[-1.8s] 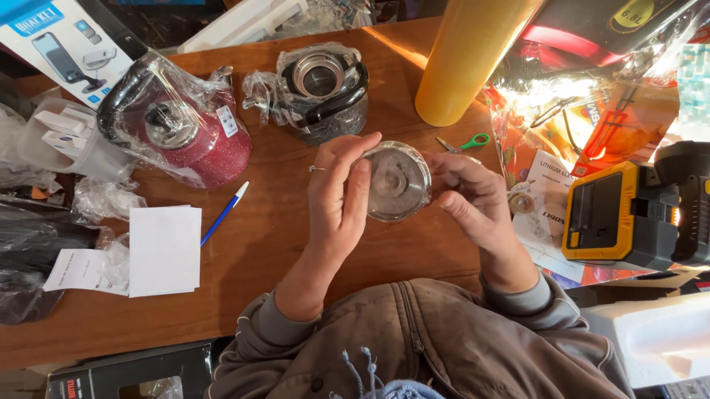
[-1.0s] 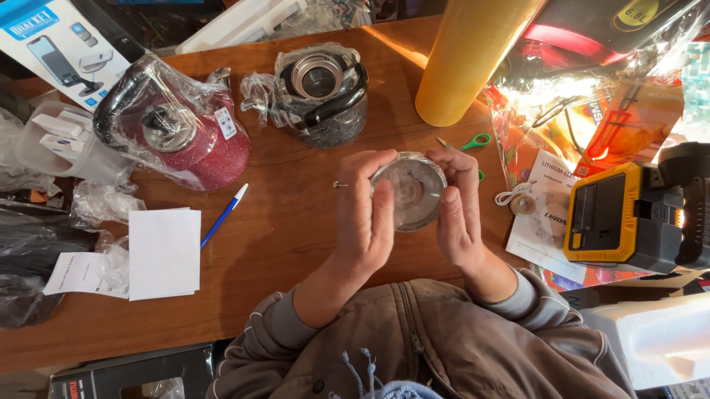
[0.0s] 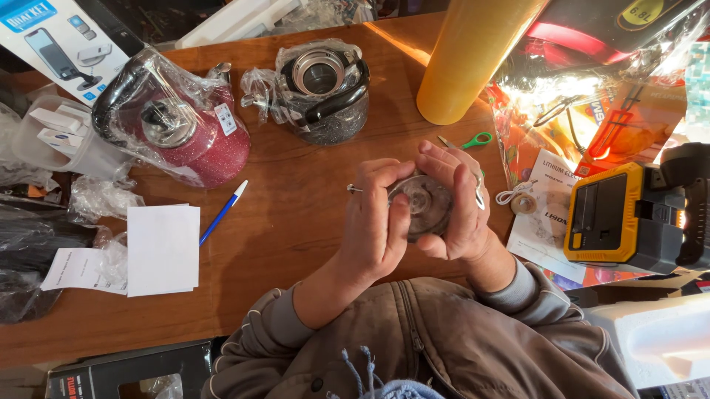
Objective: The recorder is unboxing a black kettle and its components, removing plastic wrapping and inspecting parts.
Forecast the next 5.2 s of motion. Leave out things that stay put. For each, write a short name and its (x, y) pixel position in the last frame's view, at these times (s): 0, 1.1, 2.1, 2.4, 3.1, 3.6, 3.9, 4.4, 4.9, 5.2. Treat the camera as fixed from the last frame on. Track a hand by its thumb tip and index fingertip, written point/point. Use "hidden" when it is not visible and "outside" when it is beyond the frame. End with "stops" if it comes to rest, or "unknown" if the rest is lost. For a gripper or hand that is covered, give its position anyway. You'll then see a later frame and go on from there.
round kettle lid with black knob: (423, 206) (416, 201) (397, 187) (401, 188) (406, 186) (392, 180) (398, 187) (398, 183) (410, 158) (420, 171)
left hand: (402, 195)/(404, 165) (398, 200)/(408, 171) (367, 184)/(365, 154) (375, 193)/(378, 162) (362, 159)/(397, 140) (365, 154)/(396, 161) (374, 168)/(405, 166) (377, 162)/(403, 170) (406, 183)/(389, 143) (398, 203)/(373, 142)
right hand: (417, 244)/(465, 166) (427, 179)/(433, 162) (445, 173)/(437, 165) (419, 189)/(431, 195) (434, 175)/(442, 175) (408, 209)/(396, 180) (405, 218)/(398, 187) (403, 206)/(390, 184) (434, 180)/(426, 168) (466, 169)/(446, 164)

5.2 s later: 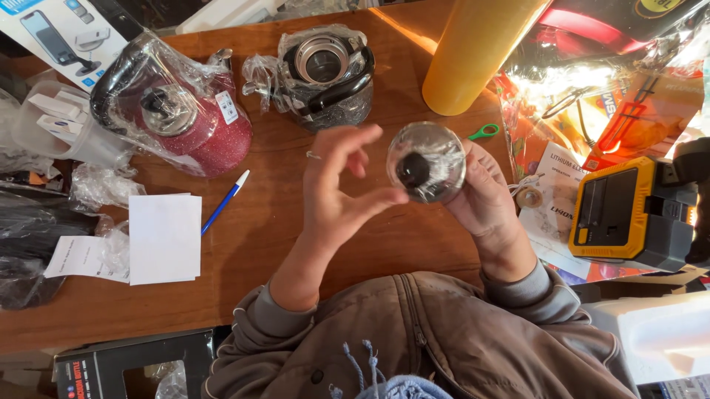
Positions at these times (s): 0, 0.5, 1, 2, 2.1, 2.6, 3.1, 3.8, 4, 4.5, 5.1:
round kettle lid with black knob: (426, 163) (408, 181) (413, 169) (403, 182) (401, 183) (384, 216) (327, 212) (210, 233) (218, 237) stops
black speckled kettle: (328, 82) (328, 82) (328, 82) (328, 82) (328, 82) (328, 82) (328, 82) (328, 82) (328, 82) (328, 82) (390, 173)
clear plastic kettle wrap: (267, 81) (267, 81) (267, 81) (267, 81) (267, 81) (267, 81) (267, 81) (267, 81) (267, 81) (267, 81) (363, 127)
left hand: (403, 196)/(378, 132) (369, 154)/(396, 163) (385, 161)/(410, 149) (387, 167)/(402, 136) (391, 177)/(402, 140) (394, 250)/(382, 184) (341, 229)/(310, 184) (236, 223)/(176, 211) (298, 194)/(249, 160) (345, 121)/(320, 75) (349, 203)/(356, 194)
right hand: (474, 161)/(453, 156) (460, 154)/(443, 142) (406, 186)/(427, 164) (395, 213)/(430, 161) (399, 210)/(427, 166) (395, 229)/(391, 198) (387, 230)/(382, 187) (503, 218)/(522, 192) (489, 222)/(504, 194) (483, 219)/(497, 191) (473, 226)/(484, 191)

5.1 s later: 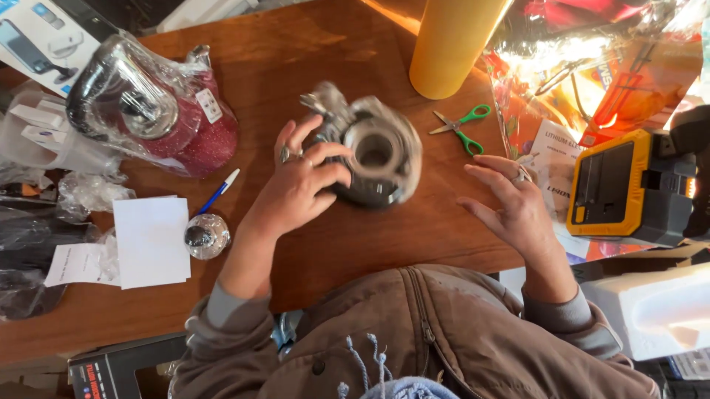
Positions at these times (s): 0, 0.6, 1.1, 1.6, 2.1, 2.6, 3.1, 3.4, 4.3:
black speckled kettle: (372, 155) (392, 205) (399, 217) (398, 217) (396, 214) (397, 213) (393, 208) stops
clear plastic kettle wrap: (338, 109) (381, 145) (393, 152) (394, 150) (394, 144) stops
left hand: (333, 188)/(339, 178) (330, 209)/(358, 200) (364, 145)/(360, 120) (384, 148)/(382, 126) (382, 146)/(383, 129) (377, 147)/(374, 122) (392, 159)/(392, 148) (388, 153)/(386, 150) (373, 149)/(358, 155)
right hand: (461, 203)/(471, 167) (396, 172)/(406, 136) (428, 154)/(429, 157) (416, 159)/(412, 131) (409, 151)/(411, 123) (403, 139)/(410, 114) (394, 140)/(404, 108) (404, 141)/(411, 107) (419, 128)/(418, 124)

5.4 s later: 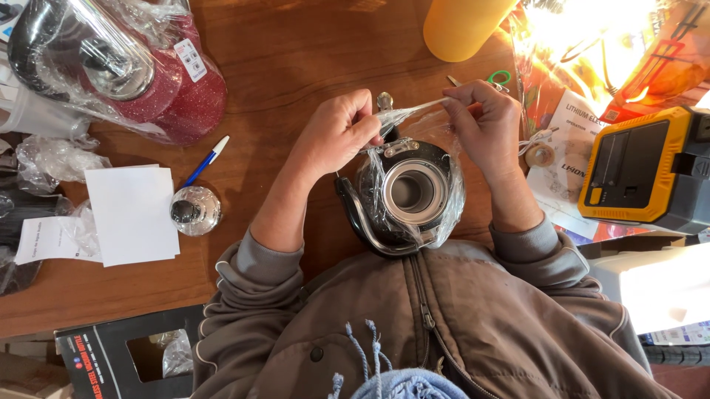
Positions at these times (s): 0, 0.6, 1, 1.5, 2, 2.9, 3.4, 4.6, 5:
black speckled kettle: (406, 197) (406, 197) (406, 197) (406, 197) (406, 197) (404, 171) (407, 167) (405, 169) (408, 180)
clear plastic kettle wrap: (413, 117) (414, 116) (410, 117) (417, 122) (410, 119) (410, 119) (417, 119) (404, 113) (394, 120)
left hand: (378, 118)/(360, 130) (385, 123)/(378, 121) (369, 101)/(368, 108) (362, 99)/(360, 111) (350, 137)/(334, 128) (420, 256)/(410, 222) (415, 226)/(412, 215) (409, 254)/(419, 213) (323, 124)/(318, 99)
right hand: (449, 99)/(451, 97) (448, 109)/(457, 87) (451, 130)/(457, 137) (485, 108)/(480, 111) (469, 190)/(440, 178) (464, 227)/(442, 203) (463, 217)/(453, 211) (435, 199)/(428, 192) (460, 186)/(468, 141)

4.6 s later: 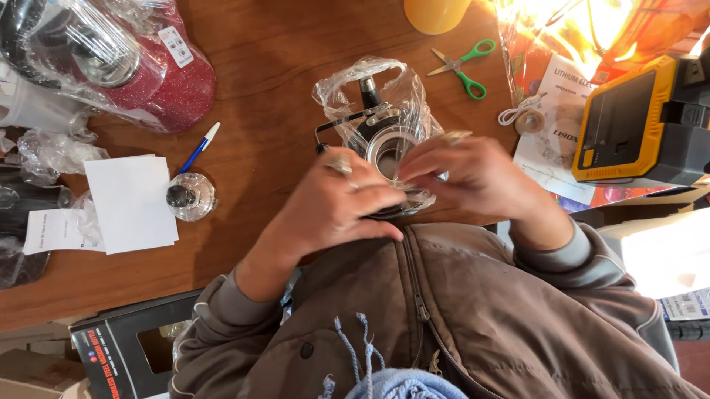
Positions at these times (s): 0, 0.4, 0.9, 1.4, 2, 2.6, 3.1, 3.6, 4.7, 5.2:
black speckled kettle: (388, 157) (392, 168) (390, 173) (389, 178) (387, 181) (389, 184) (398, 186) stops
clear plastic kettle wrap: (379, 100) (374, 109) (374, 109) (363, 119) (367, 117) (374, 116) (373, 116) (380, 101) (424, 85) (456, 75)
left hand: (395, 241)/(401, 199) (306, 117)/(298, 93) (354, 160)/(354, 121) (356, 140)/(359, 131) (371, 138)/(372, 94) (380, 144)/(378, 102) (384, 146)/(361, 89) (386, 154)/(368, 84) (379, 147)/(364, 81) (381, 149)/(368, 84)
right hand: (416, 184)/(408, 178) (444, 171)/(450, 124) (420, 173)/(414, 132) (403, 160)/(392, 146) (398, 165)/(379, 146) (396, 154)/(396, 129) (388, 120)/(383, 105) (386, 122)/(403, 116) (469, 72)/(456, 78) (467, 87)/(462, 60)

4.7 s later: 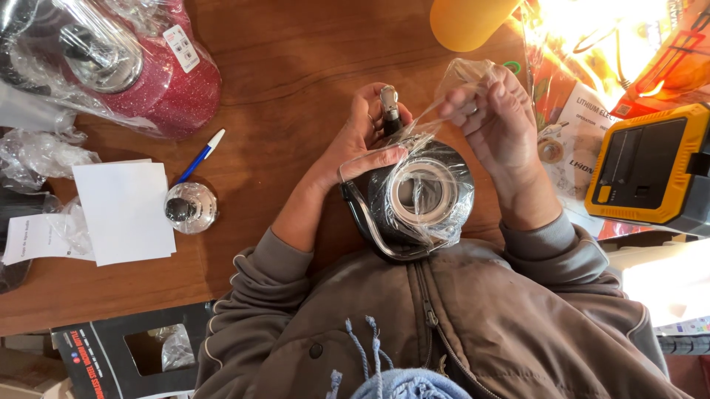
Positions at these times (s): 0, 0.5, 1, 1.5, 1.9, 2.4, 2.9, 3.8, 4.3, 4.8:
clear plastic kettle wrap: (453, 94) (493, 89) (487, 109) (426, 104) (367, 56) (391, 50) (427, 51) (366, 129) (369, 132) (340, 171)
left hand: (401, 154)/(389, 84) (402, 156)/(392, 87) (403, 154)/(388, 89) (407, 151)/(382, 126) (406, 150)/(389, 146) (403, 149)/(390, 131) (397, 142)/(401, 131) (399, 132)/(397, 107) (400, 128)/(390, 92) (397, 137)/(389, 129)
right hand: (502, 86)/(486, 90) (503, 103)/(502, 75) (456, 142)/(459, 135) (413, 129)/(415, 122) (372, 96)/(365, 88) (394, 91)/(384, 84) (414, 94)/(404, 81) (355, 137)/(340, 132) (368, 142)/(355, 136) (435, 116)/(436, 90)

